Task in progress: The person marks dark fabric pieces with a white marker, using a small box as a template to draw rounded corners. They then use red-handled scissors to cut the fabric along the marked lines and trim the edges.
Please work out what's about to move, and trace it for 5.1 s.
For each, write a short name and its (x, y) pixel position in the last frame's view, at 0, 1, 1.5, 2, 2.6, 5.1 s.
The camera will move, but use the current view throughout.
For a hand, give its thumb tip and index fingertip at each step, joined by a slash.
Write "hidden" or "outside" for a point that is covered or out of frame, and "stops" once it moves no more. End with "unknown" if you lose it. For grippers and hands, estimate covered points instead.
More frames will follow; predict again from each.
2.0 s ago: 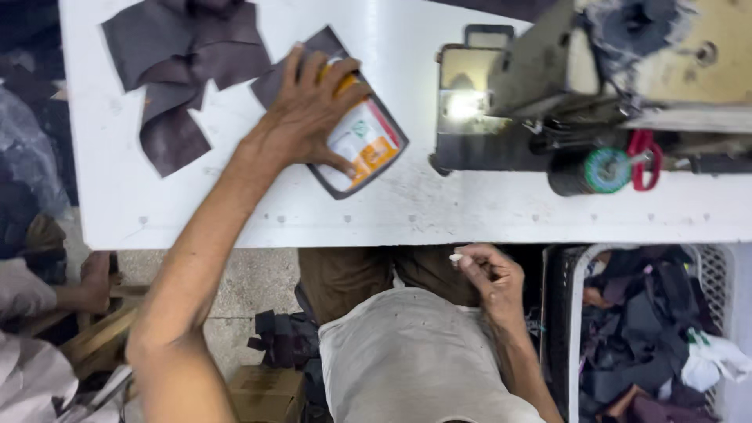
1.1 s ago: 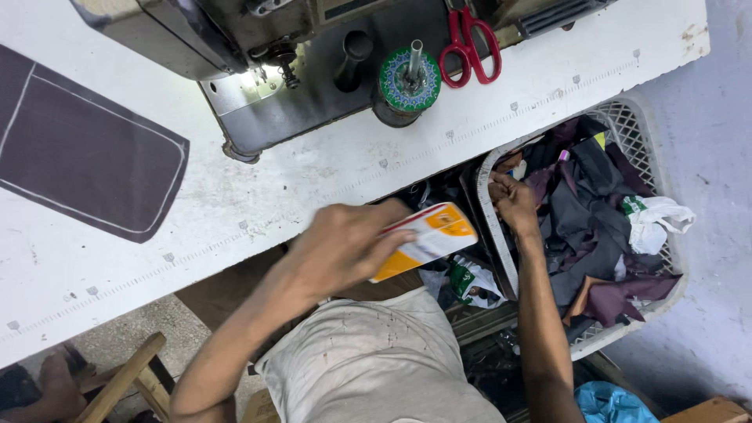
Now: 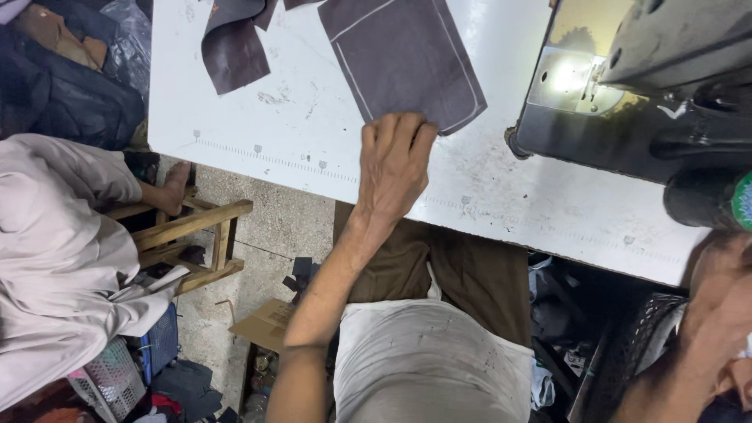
dark fabric pocket piece with white outline: (402, 59) (437, 144) (447, 150) (443, 142) (444, 146) (364, 138)
red-handled scissors: hidden (575, 330) (509, 255) (513, 257) (534, 261) hidden
left hand: (421, 135)/(434, 121) (469, 212)/(499, 202) (480, 223)/(500, 208) (480, 221)/(496, 207) (481, 220)/(499, 208) (377, 235)/(359, 211)
right hand: (739, 240)/(734, 242) (553, 349)/(542, 343) (498, 298)/(477, 288) (510, 298)/(488, 294) (525, 298)/(521, 305) unknown

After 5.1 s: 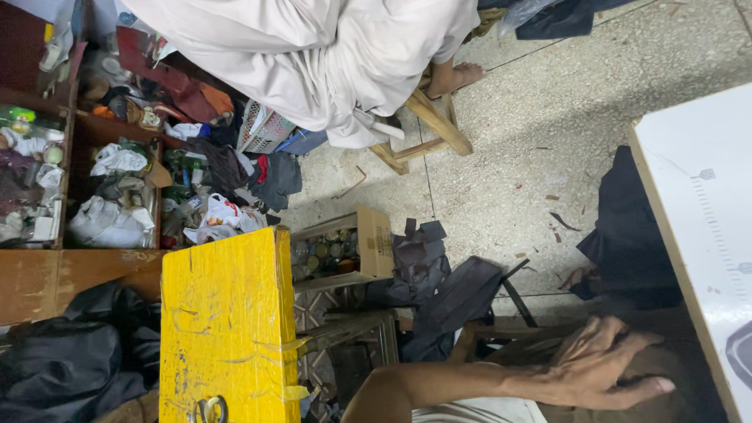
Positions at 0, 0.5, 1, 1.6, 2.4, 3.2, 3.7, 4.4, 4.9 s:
dark fabric pocket piece with white outline: (743, 352) (743, 352) (743, 352) (743, 352) outside outside outside outside outside
left hand: (660, 393)/(651, 343) (667, 400)/(676, 399) outside outside outside outside outside outside (696, 347)/(675, 359)

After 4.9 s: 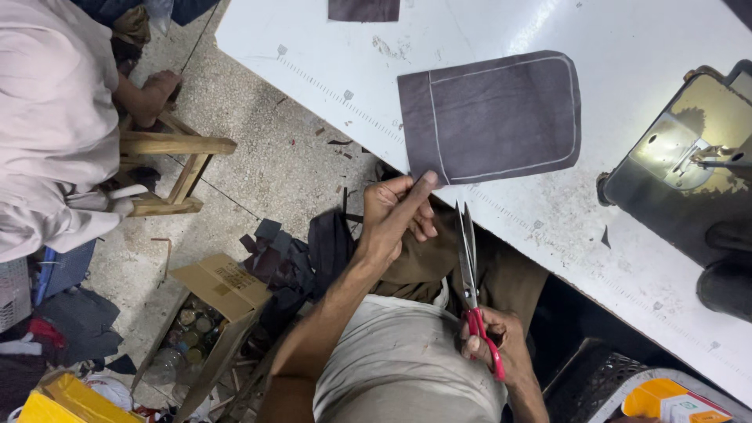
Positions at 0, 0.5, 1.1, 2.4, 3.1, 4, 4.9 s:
dark fabric pocket piece with white outline: (489, 120) (493, 130) (491, 132) (527, 216) (529, 214) (525, 212) (557, 199)
red-handled scissors: (472, 300) (464, 292) (466, 295) (574, 332) (615, 281) (622, 295) (613, 332)
left hand: (430, 179)/(432, 197) (439, 204)/(445, 205) (439, 207)/(443, 213) (557, 250)/(597, 233) (550, 249)/(598, 243) (544, 242)/(588, 238) (563, 219)/(576, 193)
right hand: (463, 335)/(466, 334) (455, 335)/(461, 336) (458, 333)/(464, 336) (541, 366)/(498, 348) (553, 306)/(532, 316) (577, 329)/(572, 341) (581, 315)/(586, 329)

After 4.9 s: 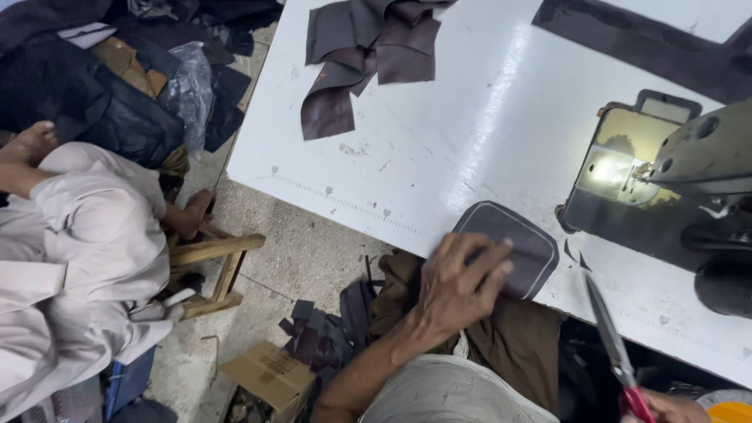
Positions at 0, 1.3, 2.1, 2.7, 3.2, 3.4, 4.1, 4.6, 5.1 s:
dark fabric pocket piece with white outline: (503, 250) (459, 149) (457, 200) (395, 205) stops
red-handled scissors: (620, 364) outside stops
dark glue container with green lid: (725, 288) (725, 288) (725, 288) (503, 203) (521, 147) (506, 149) (506, 149) (506, 151) (476, 155)
thin glue brush: outside outside outside outside outside outside (561, 125) (573, 146) (503, 172)
left hand: (508, 267)/(508, 243) (568, 288)/(577, 237) (463, 233)/(440, 189) (416, 215)/(394, 173) (515, 192)/(472, 124) (447, 174)/(437, 129) (408, 182)/(362, 141) (555, 176)/(493, 105) (375, 192)/(361, 162)
right hand: (598, 355)/(614, 370) (640, 386)/(689, 398) (666, 315)/(742, 319) (481, 227)/(535, 176) (509, 143)/(540, 110) (504, 146)/(550, 107) (543, 131)/(550, 133) (576, 160)/(579, 160) (513, 168)/(513, 168)

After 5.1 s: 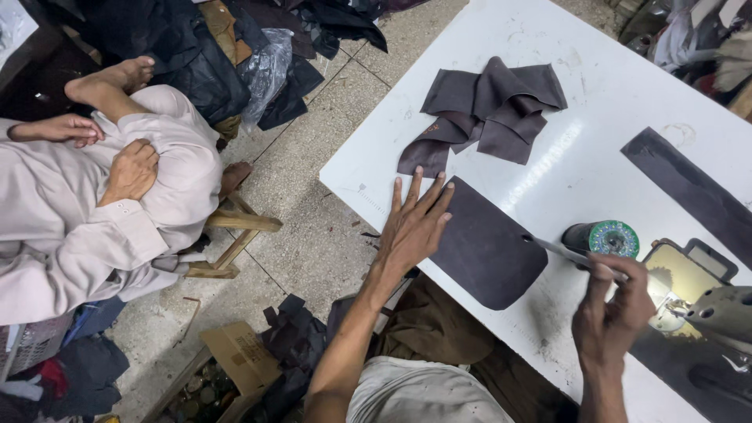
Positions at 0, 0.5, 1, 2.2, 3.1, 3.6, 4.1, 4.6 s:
thin glue brush: (570, 255) (493, 193) (523, 217) (600, 304) (481, 266) (465, 253) (484, 278) (489, 281)
left hand: (448, 215)/(450, 183) (445, 212)/(450, 177) (458, 218)/(462, 184) (452, 213)/(461, 182) (430, 233)/(444, 228) (428, 230)/(446, 219) stops
right hand: (604, 262)/(599, 261) (504, 193)/(506, 188) (528, 213)/(531, 209) (617, 284)/(617, 289) (500, 271)/(500, 268) (475, 267)/(477, 258) (486, 284)/(488, 275) (492, 288)/(494, 282)

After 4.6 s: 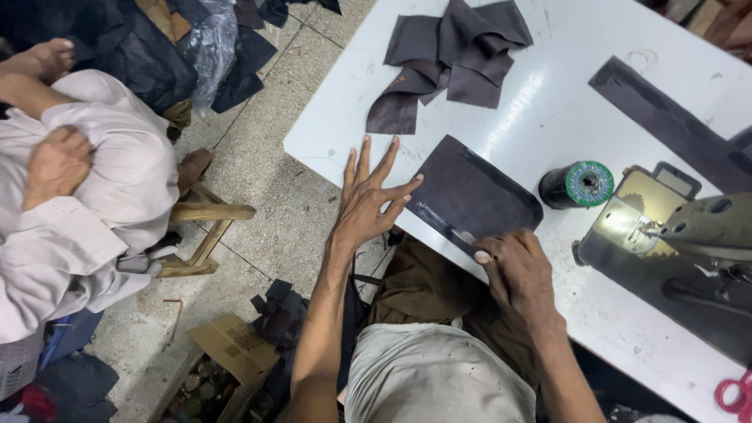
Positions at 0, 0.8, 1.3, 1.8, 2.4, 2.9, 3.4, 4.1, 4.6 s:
dark glue container with green lid: (576, 186) (576, 186) (576, 186) (603, 198) (581, 185) stops
thin glue brush: (475, 243) (534, 262) (650, 299) (680, 210) (605, 270) (566, 254) (549, 266) (462, 228) (466, 229)
left hand: (405, 201)/(420, 187) (407, 188)/(420, 177) (524, 223)/(508, 161) (605, 232)/(600, 135) (522, 200)/(536, 170) (506, 231)/(518, 208) (505, 228)/(516, 206) (413, 183)/(386, 130) (410, 182)/(388, 135)
right hand: (476, 252)/(476, 245) (560, 274)/(559, 277) (658, 284)/(653, 284) (672, 197)/(679, 198) (629, 275)/(626, 272) (582, 253)/(580, 251) (572, 264)/(567, 262) (482, 227)/(479, 225) (481, 230)/(480, 230)

